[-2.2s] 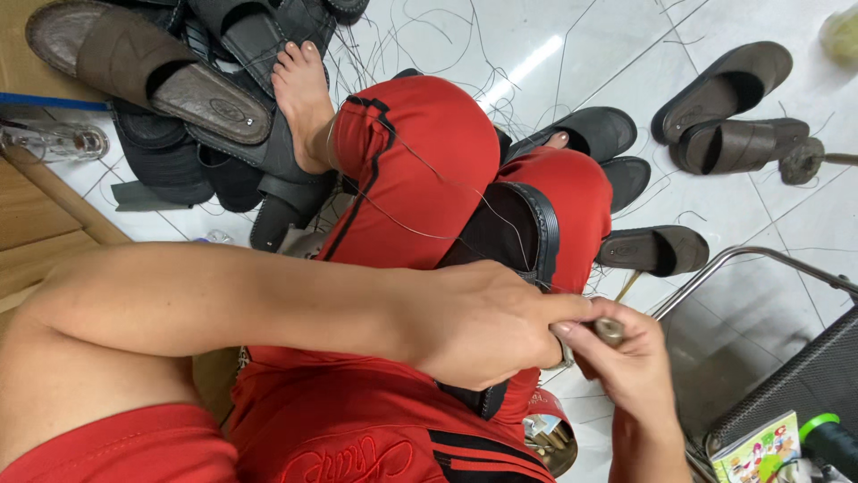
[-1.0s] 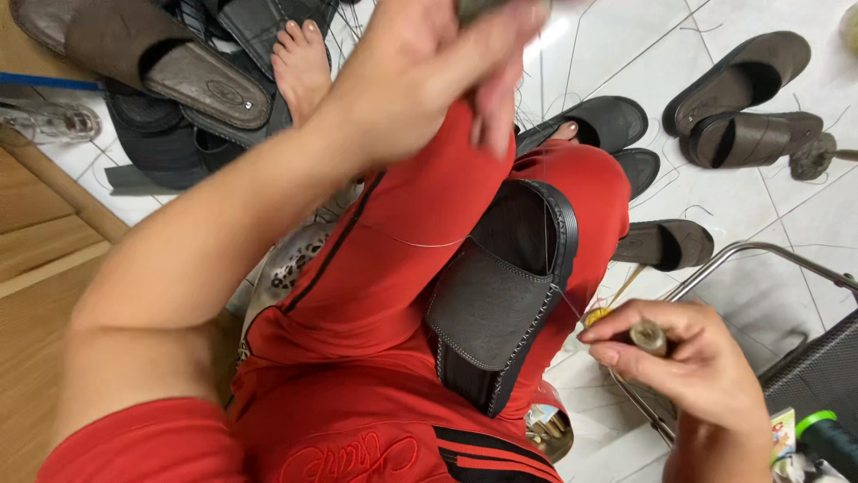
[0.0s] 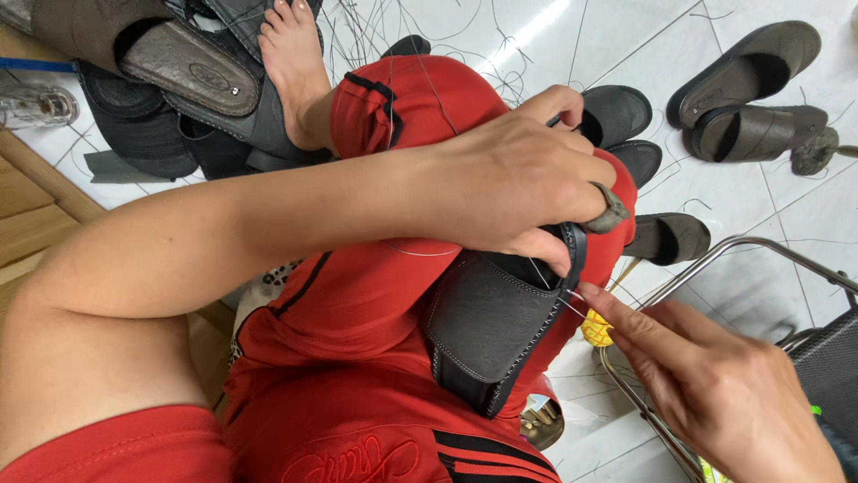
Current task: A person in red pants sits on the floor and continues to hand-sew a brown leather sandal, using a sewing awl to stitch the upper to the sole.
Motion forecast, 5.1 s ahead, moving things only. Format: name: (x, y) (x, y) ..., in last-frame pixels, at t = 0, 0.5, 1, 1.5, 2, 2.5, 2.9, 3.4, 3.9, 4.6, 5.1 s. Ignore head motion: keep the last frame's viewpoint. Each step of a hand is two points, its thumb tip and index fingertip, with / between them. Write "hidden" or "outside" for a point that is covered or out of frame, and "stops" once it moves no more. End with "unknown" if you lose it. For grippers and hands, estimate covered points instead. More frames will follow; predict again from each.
dark leather slide sandal: (499, 306) (496, 311) (497, 305) (509, 321) (486, 362) stops
sewing awl: (603, 314) (595, 307) (600, 309) (603, 311) (651, 319) (672, 358) (690, 355) (757, 331) (714, 315) (657, 294) (600, 303)
sewing thread: (536, 268) (540, 272) (524, 285) (568, 301) (608, 301) (608, 340) (613, 343) (505, 252) (520, 271) (538, 226) (510, 225)
left hand: (564, 282)/(555, 224) (566, 277)/(578, 213) (532, 278)/(485, 276) (514, 282)/(510, 288) (610, 323)/(576, 288) (619, 340)/(594, 331) (612, 347)/(586, 341) (532, 385)/(508, 380) (464, 282)/(428, 272) outside outside/(291, 3)
right hand: (637, 358)/(595, 296) (581, 322)/(589, 299) (578, 327)/(617, 286) (626, 345)/(597, 281) (603, 336)/(595, 293) (620, 375)/(606, 367) (645, 377)/(625, 365) (692, 343)/(673, 310) (832, 318)/(826, 302) (601, 312)/(598, 305) (615, 339)/(589, 286)

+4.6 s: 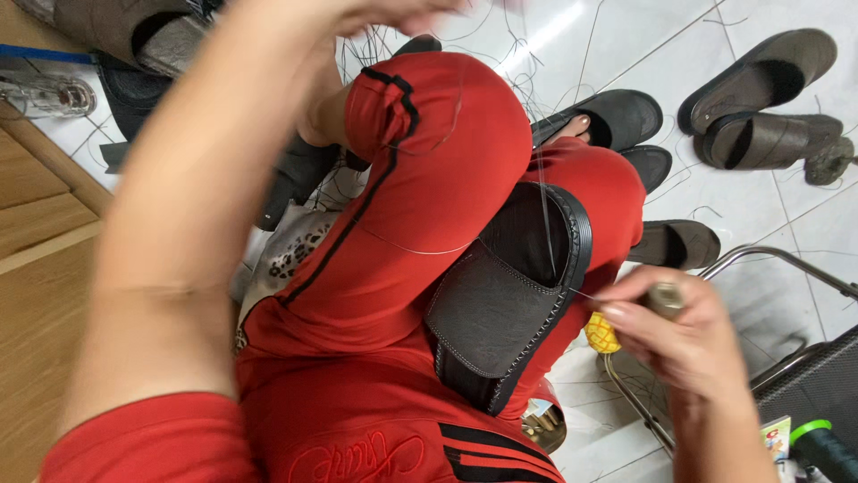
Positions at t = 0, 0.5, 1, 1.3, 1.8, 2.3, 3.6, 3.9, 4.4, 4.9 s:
sewing awl: (664, 299) (606, 306) (603, 294) (596, 292) (609, 298) (613, 299) (665, 336) (667, 290) (695, 307) (718, 322)
sewing thread: (546, 228) (517, 227) (535, 261) (533, 257) (432, 199) (523, 281) (541, 260) (533, 259) (564, 233) (535, 292)
left hand: (472, 4)/(472, 3) (334, 0)/(312, 3) (578, 282)/(571, 223) (580, 273)/(573, 214) (535, 337)/(509, 320) (495, 302)/(448, 298) (488, 232)/(521, 223) (501, 237)/(464, 256) (490, 245)/(454, 240) (454, 308)/(409, 289)
right hand: (607, 316)/(604, 309) (621, 342)/(595, 288) (666, 338)/(608, 286) (611, 323)/(602, 298) (610, 325)/(607, 297) (602, 320)/(604, 285) (661, 359)/(635, 299) (590, 277)/(592, 258) (824, 331)/outside (664, 333)/(659, 321)

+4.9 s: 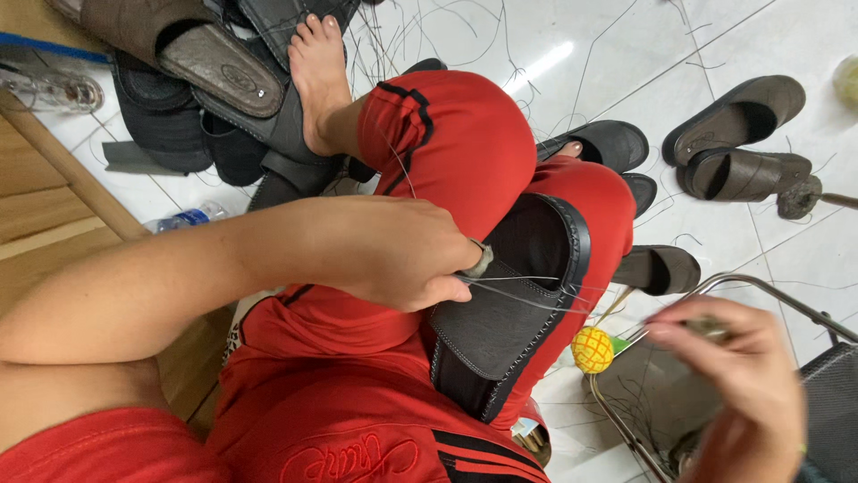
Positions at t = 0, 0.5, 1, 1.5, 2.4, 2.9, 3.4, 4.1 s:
dark leather slide sandal: (509, 303) (509, 303) (509, 303) (501, 359) (503, 299) (529, 286) (506, 283) (510, 313)
sewing awl: (708, 327) (660, 320) (729, 293) (607, 280) (563, 347) (579, 346) (546, 370) (551, 360)
sewing thread: (536, 295) (580, 297) (540, 229) hidden hidden (440, 190) (463, 245) (491, 313)
left hand: (464, 304)/(420, 284) (632, 176)/(670, 184) (478, 113)/(498, 95) unknown
right hand: (657, 338)/(652, 326) (606, 331)/(604, 324) (673, 305)/(667, 294) (560, 267)/(582, 211) (521, 330)/(553, 297) (549, 329)/(570, 298) (542, 381)/(551, 359) (553, 375)/(554, 347)

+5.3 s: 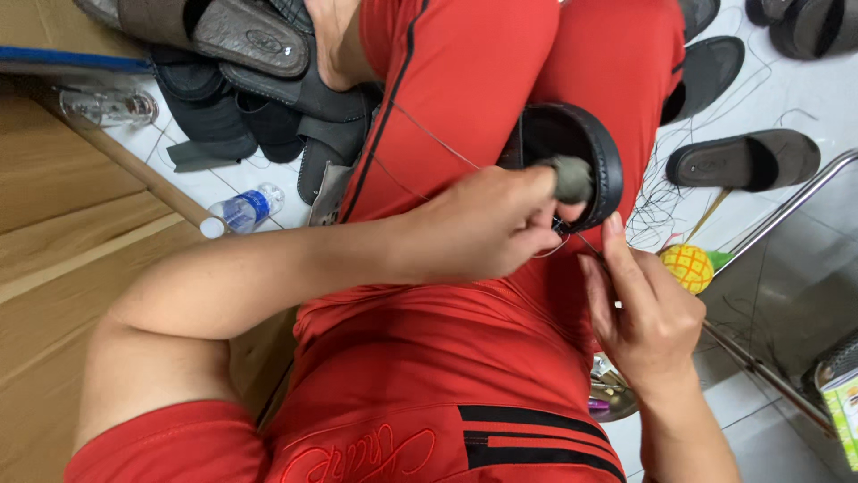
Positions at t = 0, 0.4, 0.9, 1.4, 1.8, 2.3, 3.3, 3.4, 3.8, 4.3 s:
dark leather slide sandal: (563, 168) (560, 170) (533, 179) (533, 179) (533, 179) (533, 179) (526, 192) (529, 191) (530, 192) (541, 200)
sewing awl: (599, 262) (686, 291) (648, 267) (632, 275) (620, 282) (652, 241) (599, 241) (597, 241) (605, 244) (612, 234)
sewing thread: (552, 247) (594, 244) (534, 209) (562, 218) (558, 245) (594, 142) (543, 199) stops
left hand: (556, 239)/(552, 220) (563, 229)/(562, 199) (483, 202)/(461, 197) (515, 188)/(478, 185) (589, 147)/(610, 152) outside (581, 213)/(580, 132) (583, 212)/(578, 131) (591, 205)/(594, 128) (614, 187)/(614, 143)
right hand: (593, 261)/(611, 227) (657, 300)/(636, 292) (598, 246)/(599, 226) outside (564, 281)/(572, 268) (595, 238)/(592, 238) (613, 271)/(599, 231) (616, 270)/(601, 231) (626, 270)/(609, 230) (620, 251)/(616, 227)

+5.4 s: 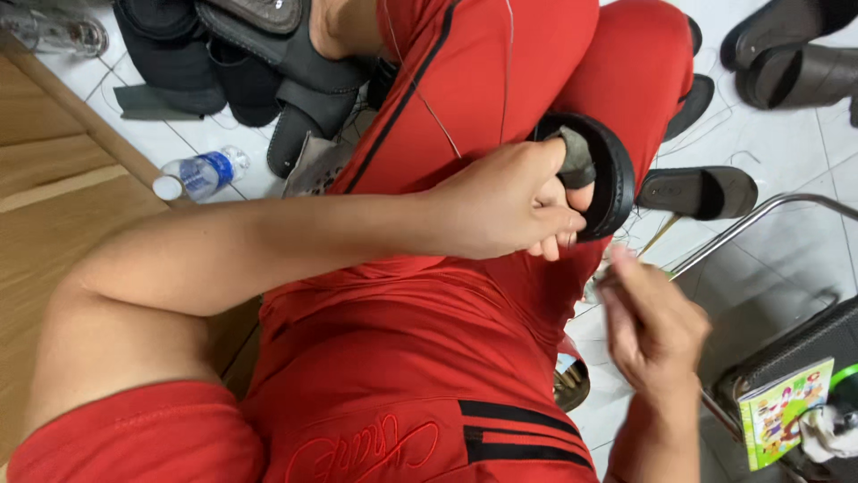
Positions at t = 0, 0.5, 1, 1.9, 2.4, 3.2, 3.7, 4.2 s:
dark leather slide sandal: (583, 181) (573, 179) (573, 179) (573, 179) (573, 179) (539, 206) (535, 217) (572, 161)
sewing awl: (614, 279) (653, 298) (804, 358) (622, 292) (692, 281) (611, 252) (621, 243) (633, 277)
sewing thread: (507, 94) (511, 80) (457, 97) (404, 131) (569, 197) (482, 39) (482, 39) (450, 82)
left hand: (582, 229)/(572, 215) (589, 192)/(557, 215) (578, 220)/(541, 205) (586, 258)/(553, 262) (640, 66)/(605, 60) (606, 230)/(608, 166) (629, 211)/(629, 178) (586, 239)/(555, 232)
right hand: (618, 300)/(616, 265) (604, 283)/(611, 260) outside/(854, 338) (583, 320)/(594, 279) (640, 276)/(636, 269) (629, 286)/(620, 248) (626, 265)/(626, 244) (611, 276)/(648, 242)

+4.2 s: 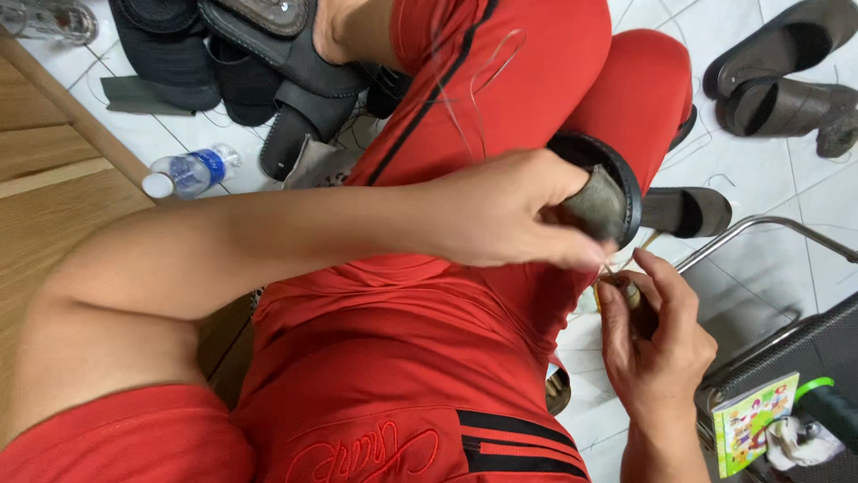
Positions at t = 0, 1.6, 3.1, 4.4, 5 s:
dark leather slide sandal: (590, 185) (572, 200) (550, 222) (584, 196) (604, 199)
sewing awl: (630, 295) hidden (618, 265) (649, 303) (673, 308)
sewing thread: (475, 101) (568, 234) (536, 22) (493, 104) (512, 108)
left hand: (596, 260)/(565, 251) (566, 226)/(537, 212) (613, 242)/(612, 180) (598, 247)/(587, 228) (598, 209)/(570, 229)
right hand: (609, 293)/(647, 262) (771, 345)/(765, 338) (643, 302)/(632, 257) (656, 318)/(639, 269) (618, 302)/(624, 276)

